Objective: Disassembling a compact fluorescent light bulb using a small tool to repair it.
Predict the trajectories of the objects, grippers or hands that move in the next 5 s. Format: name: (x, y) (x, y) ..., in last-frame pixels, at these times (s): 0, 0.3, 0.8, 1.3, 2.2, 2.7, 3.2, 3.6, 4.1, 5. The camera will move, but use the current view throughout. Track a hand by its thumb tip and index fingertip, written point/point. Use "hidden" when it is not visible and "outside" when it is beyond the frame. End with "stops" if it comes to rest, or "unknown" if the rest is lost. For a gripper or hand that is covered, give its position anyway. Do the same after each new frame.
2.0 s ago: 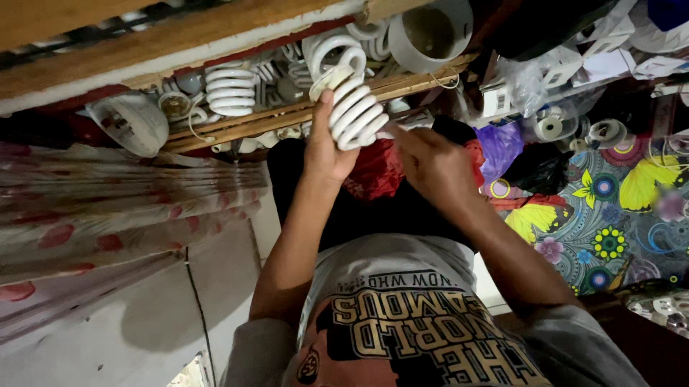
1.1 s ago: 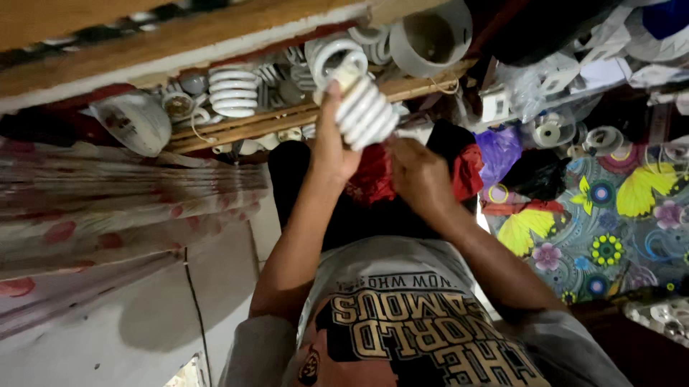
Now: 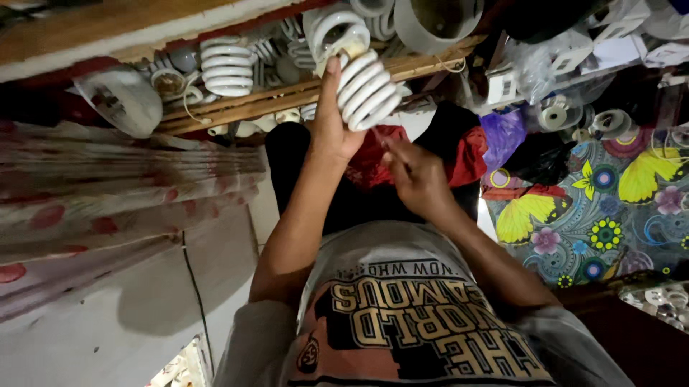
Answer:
small pink brush tool: (380, 139) (390, 129) (394, 123) (386, 134) (398, 123) (388, 139) (374, 142) (377, 140) (390, 118) (372, 138)
left hand: (332, 65)/(362, 51) (340, 62)/(369, 51) (345, 63)/(362, 69) (333, 62)/(359, 51) (363, 66)/(369, 68) (360, 65)/(366, 71) (344, 62)/(371, 69) (340, 58)/(365, 64) (331, 66)/(355, 54) (334, 84)/(359, 69)
right hand: (389, 157)/(383, 139) (405, 152)/(388, 127) (395, 134)/(388, 121) (401, 162)/(391, 135) (401, 134)/(398, 117) (390, 143)/(386, 145) (380, 154)/(372, 141) (389, 155)/(378, 142) (407, 138)/(396, 110) (380, 149)/(370, 132)

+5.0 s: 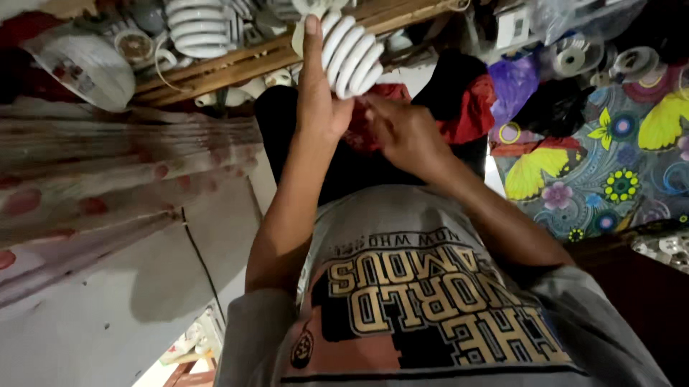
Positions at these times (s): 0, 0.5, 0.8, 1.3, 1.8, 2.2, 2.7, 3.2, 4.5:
small pink brush tool: (362, 101) (378, 81) (370, 95) (365, 92) (391, 83) (386, 73) (385, 73) (370, 92) (382, 107)
left hand: (309, 36)/(341, 16) (318, 47)/(339, 23) (320, 50)/(334, 38) (312, 36)/(340, 18) (294, 19)/(338, 11) (324, 25)/(343, 23) (314, 15)/(344, 14) (310, 10)/(339, 6) (318, 13)/(349, 18)
right hand: (371, 113)/(358, 93) (385, 95)/(382, 78) (382, 109)/(366, 95) (376, 109)/(372, 91) (416, 111)/(406, 104) (406, 82)/(394, 60) (395, 98)/(383, 70) (375, 102)/(364, 108) (389, 119)/(377, 104)

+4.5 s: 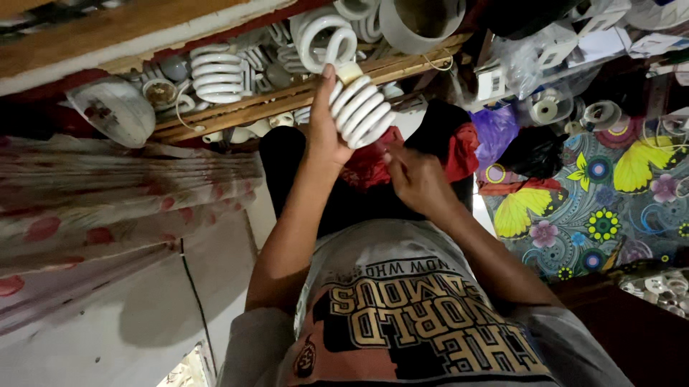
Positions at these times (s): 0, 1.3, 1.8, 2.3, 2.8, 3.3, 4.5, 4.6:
white spiral fluorescent bulb: (358, 109) (350, 94) (347, 91) (351, 94) (353, 95) (360, 102) (365, 110) (368, 112)
small pink brush tool: (381, 146) (383, 118) (369, 129) (361, 139) (379, 129) (382, 126) (392, 137) (389, 141)
left hand: (330, 71)/(355, 75) (317, 61)/(338, 66) (311, 63)/(338, 63) (319, 69)/(352, 65) (322, 70)/(346, 65) (330, 66)/(356, 74) (338, 73)/(364, 81) (348, 81)/(372, 91)
right hand: (387, 157)/(376, 144) (401, 134)/(391, 112) (375, 143)/(370, 133) (368, 150)/(367, 170) (393, 148)/(381, 127) (385, 143)/(384, 127) (400, 140)/(387, 139) (399, 140)/(388, 144)

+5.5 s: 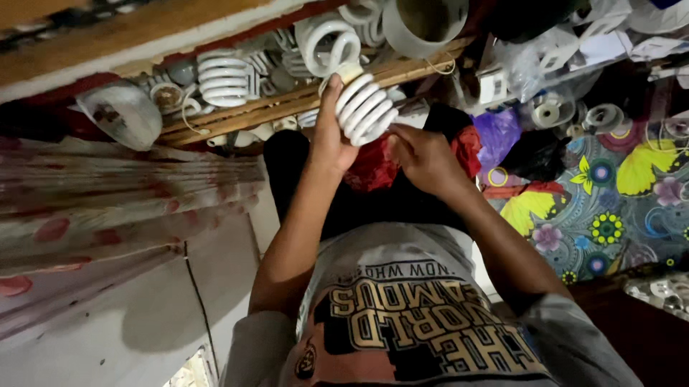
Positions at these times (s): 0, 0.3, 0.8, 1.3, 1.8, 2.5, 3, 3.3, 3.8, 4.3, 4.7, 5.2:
white spiral fluorescent bulb: (363, 106) (361, 106) (363, 108) (360, 106) (367, 106) (358, 102) (361, 104) (363, 103) (373, 106) (377, 110) (372, 108) (359, 105)
small pink brush tool: (389, 130) (376, 139) (384, 145) (394, 125) (381, 147) (395, 131) (391, 130) (395, 122) (401, 127) (386, 151) (384, 148) (372, 148)
left hand: (339, 72)/(363, 84) (337, 71)/(369, 81) (338, 76)/(365, 80) (331, 67)/(362, 76) (342, 66)/(368, 75) (325, 70)/(358, 71) (334, 69)/(354, 73) (335, 63)/(359, 73) (353, 64)/(363, 89) (357, 80)/(367, 91) (347, 70)/(368, 82) (330, 68)/(356, 77)
right hand: (391, 135)/(381, 128) (379, 146)/(376, 149) (386, 149)/(380, 158) (401, 139)/(401, 123) (378, 157)/(374, 140) (418, 160)/(404, 133) (398, 150)/(388, 130) (404, 138)/(398, 118) (399, 140)/(395, 128) (389, 149)/(386, 162) (381, 150)/(375, 146) (379, 157)/(369, 154)

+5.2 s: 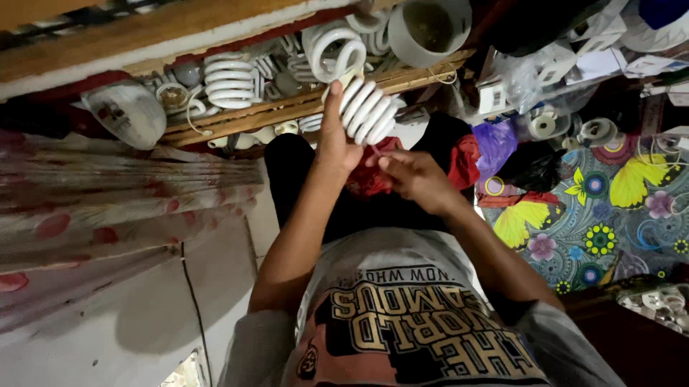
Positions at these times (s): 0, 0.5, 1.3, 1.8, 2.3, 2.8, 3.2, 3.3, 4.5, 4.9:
white spiral fluorescent bulb: (365, 109) (366, 103) (355, 101) (377, 116) (379, 116) (377, 110) stops
small pink brush tool: (376, 152) (391, 142) (401, 140) (405, 144) (400, 148) (405, 135) (406, 132) stops
left hand: (338, 71)/(363, 81) (339, 79)/(359, 68) (323, 64)/(352, 70) (363, 82)/(364, 99) (368, 83)/(374, 96) (365, 74)/(379, 85) (359, 71)/(377, 87) (365, 69)/(377, 85) (359, 76)/(371, 94) (352, 77)/(367, 92)
right hand: (382, 161)/(372, 158) (396, 156)/(391, 136) (410, 163)/(407, 152) (407, 142)/(404, 140) (401, 152)/(392, 145) (404, 143)/(402, 130) (411, 140)/(406, 124) (412, 139)/(408, 127) (416, 137)/(410, 121) (410, 142)/(406, 123)

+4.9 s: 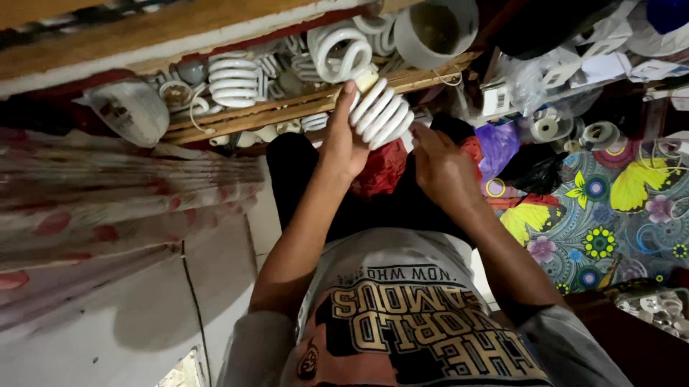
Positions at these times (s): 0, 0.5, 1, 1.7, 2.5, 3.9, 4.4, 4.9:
white spiral fluorescent bulb: (378, 110) (372, 109) (375, 115) (369, 109) (365, 101) (376, 108) stops
small pink brush tool: (411, 132) (405, 125) (402, 137) (395, 135) (394, 130) (385, 148) (378, 151) (378, 152)
left hand: (354, 77)/(369, 92) (343, 81)/(368, 75) (344, 86)/(368, 80) (339, 82)/(365, 79) (331, 77)/(360, 70) (351, 81)/(372, 77) (346, 86)/(369, 79) (340, 84)/(375, 80)
right hand: (411, 143)/(408, 124) (410, 141)/(409, 117) (398, 158)/(400, 136) (403, 153)/(395, 131) (402, 145)/(394, 129) (386, 158)/(379, 146) (385, 159)/(378, 164) (383, 163)/(377, 172)

